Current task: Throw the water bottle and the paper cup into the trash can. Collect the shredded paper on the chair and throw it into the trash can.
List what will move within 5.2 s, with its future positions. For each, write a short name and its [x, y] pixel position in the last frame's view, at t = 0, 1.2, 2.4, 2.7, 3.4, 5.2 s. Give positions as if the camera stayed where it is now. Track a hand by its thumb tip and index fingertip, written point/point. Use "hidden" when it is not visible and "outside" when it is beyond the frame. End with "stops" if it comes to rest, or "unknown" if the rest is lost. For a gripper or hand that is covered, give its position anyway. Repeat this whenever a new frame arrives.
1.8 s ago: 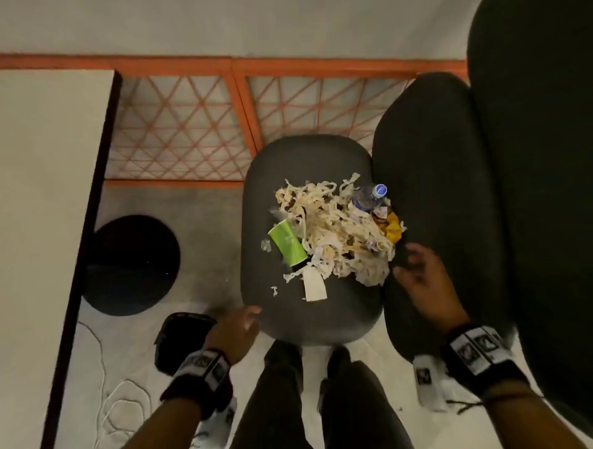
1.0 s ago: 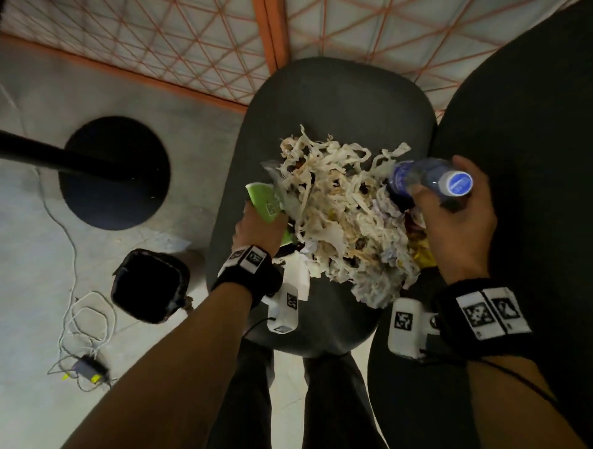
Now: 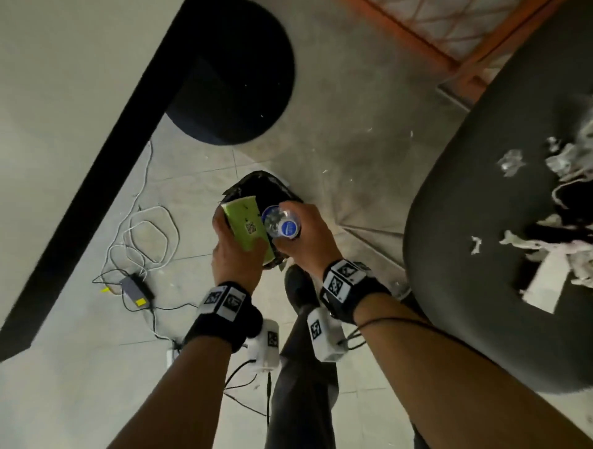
clear water bottle with blue cap: [280, 223] [288, 208] stops
green paper cup: [247, 227] [271, 220] stops
large bunch of shredded paper with yellow wrapper: [582, 176] [582, 176] [582, 176] [582, 176] outside outside
left hand: [262, 240]/[223, 208] [248, 221]/[248, 208] [283, 227]/[289, 223] [340, 227]/[348, 224] outside outside
right hand: [272, 243]/[282, 207] [484, 288]/[465, 270] [360, 279]/[352, 271] [374, 347]/[367, 341] outside unknown

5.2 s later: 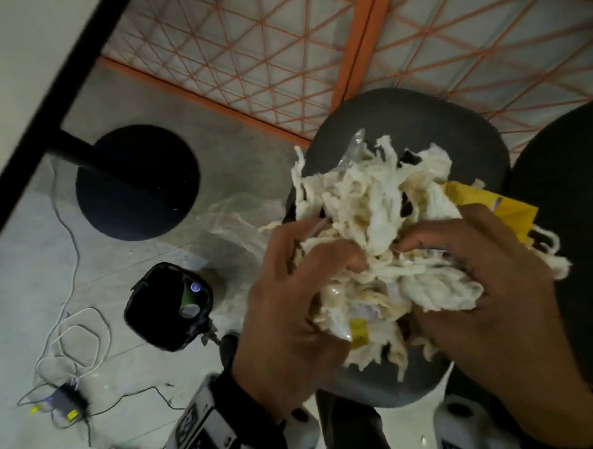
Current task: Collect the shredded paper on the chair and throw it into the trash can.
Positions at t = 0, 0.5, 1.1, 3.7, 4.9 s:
large bunch of shredded paper with yellow wrapper: [385, 245] [162, 290] [184, 297] [180, 289] [174, 293]
left hand: [379, 313]/[364, 267] [138, 335]/[114, 312] [170, 319]/[164, 298] [173, 307]/[179, 296] [391, 316]/[400, 290]
right hand: [401, 278]/[404, 246] [153, 313]/[133, 300] [171, 309]/[170, 293] [185, 300]/[178, 287] [414, 301]/[423, 291]

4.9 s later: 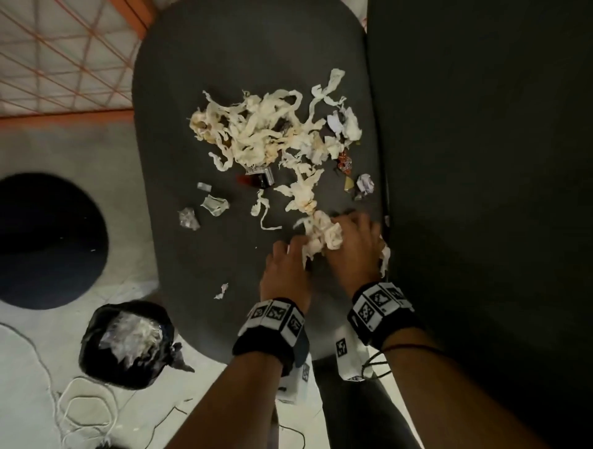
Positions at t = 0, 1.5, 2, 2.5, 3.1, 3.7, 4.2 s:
small wad of white paper scraps: [321, 233] [83, 369] [118, 336] [115, 341] [129, 340] stops
bunch of shredded paper strips: [269, 134] [269, 134] [269, 134] [269, 134] [269, 134] [279, 131] [297, 201]
left hand: [304, 268]/[303, 237] [92, 396]/[70, 381] [139, 352]/[112, 336] [147, 355]/[130, 339] [109, 385]/[98, 370] [281, 139]/[253, 76] [288, 184]/[277, 164]
right hand: [324, 240]/[332, 223] [90, 385]/[94, 367] [112, 352]/[121, 325] [120, 345]/[124, 317] [129, 350]/[123, 330] [308, 78]/[315, 48] [324, 179]/[321, 161]

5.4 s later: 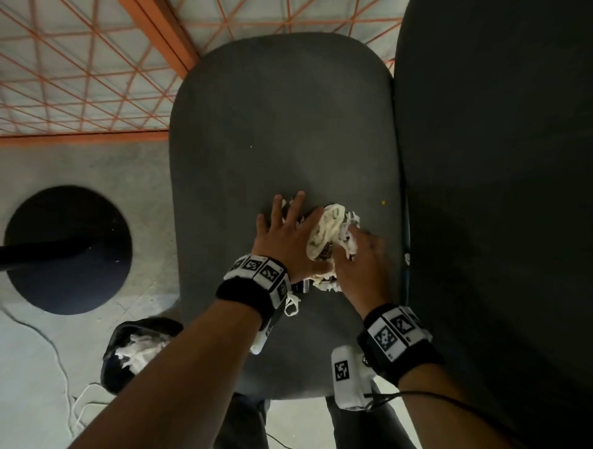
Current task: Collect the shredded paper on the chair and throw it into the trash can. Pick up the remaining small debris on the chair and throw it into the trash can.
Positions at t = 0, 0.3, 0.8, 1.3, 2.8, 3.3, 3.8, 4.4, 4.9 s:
bunch of shredded paper strips: [329, 241] [305, 257] [299, 258] [297, 240] [117, 367] [137, 362] [139, 347] [144, 354] [144, 354]
left hand: [333, 265]/[320, 205] [316, 296]/[285, 229] [307, 290]/[257, 230] [314, 267]/[295, 228] [140, 374]/[125, 352] [159, 378]/[134, 352] [163, 367]/[152, 353] [136, 384]/[138, 369] [243, 319]/[248, 313]
right hand: [337, 247]/[350, 226] [315, 247]/[321, 238] [298, 236]/[312, 226] [299, 240]/[300, 233] [114, 366]/[102, 359] [126, 368]/[132, 346] [144, 348]/[148, 342] [155, 383]/[141, 370] [327, 310]/[317, 313]

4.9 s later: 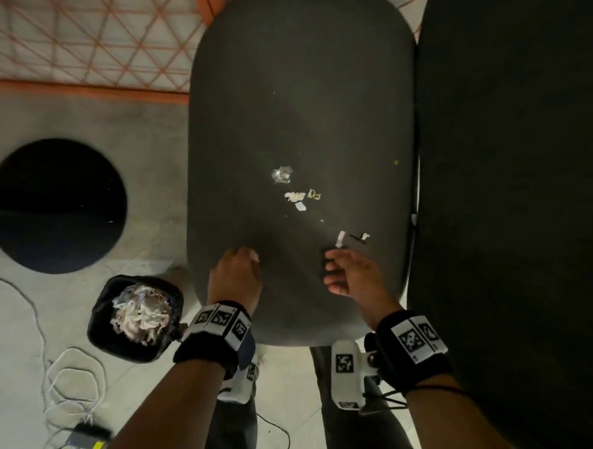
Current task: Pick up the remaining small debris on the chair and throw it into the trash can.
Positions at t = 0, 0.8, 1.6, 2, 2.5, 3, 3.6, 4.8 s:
small bits of paper and foil debris: [298, 196] [295, 194] [300, 207] [329, 257] [356, 278] [363, 308] [361, 297] [355, 314]
left hand: [253, 260]/[256, 257] [296, 183]/[298, 171] [312, 205]/[313, 203] [344, 253]/[354, 248] [388, 291]/[394, 272] [419, 227]/[412, 209] [408, 236]/[410, 230] [324, 245]/[341, 247]
right hand: [337, 256]/[327, 256] [358, 212]/[367, 236] [346, 238]/[340, 252] [346, 234]/[331, 242] [375, 253]/[364, 249] [385, 262]/[391, 286] [384, 255]/[387, 274] [382, 266]/[382, 288]

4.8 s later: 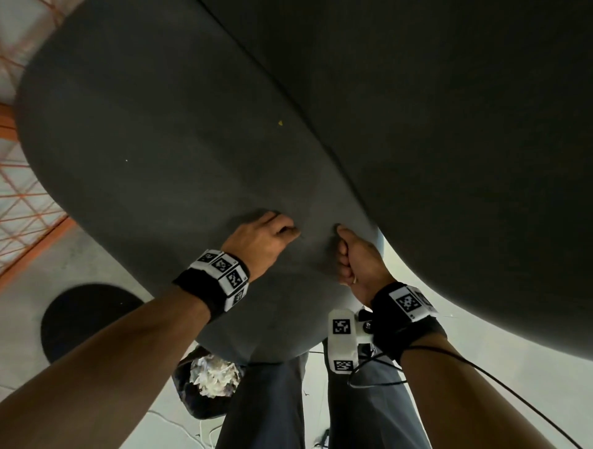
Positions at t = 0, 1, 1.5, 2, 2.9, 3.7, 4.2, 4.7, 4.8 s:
small bits of paper and foil debris: [354, 275] hidden hidden hidden hidden [302, 261] hidden hidden hidden
left hand: [280, 246]/[295, 235] [295, 243]/[296, 229] [302, 234]/[301, 234] [289, 171]/[293, 165] [312, 231]/[319, 231] [283, 247]/[286, 248] [229, 254]/[225, 252] [246, 256]/[245, 253] [257, 265]/[259, 266]
right hand: [340, 226]/[348, 250] [334, 223]/[348, 247] [335, 217]/[344, 238] [326, 184]/[332, 208] [302, 192]/[307, 216] [290, 217]/[287, 247] [268, 235]/[277, 258] [260, 232]/[264, 259] [249, 231]/[249, 260]

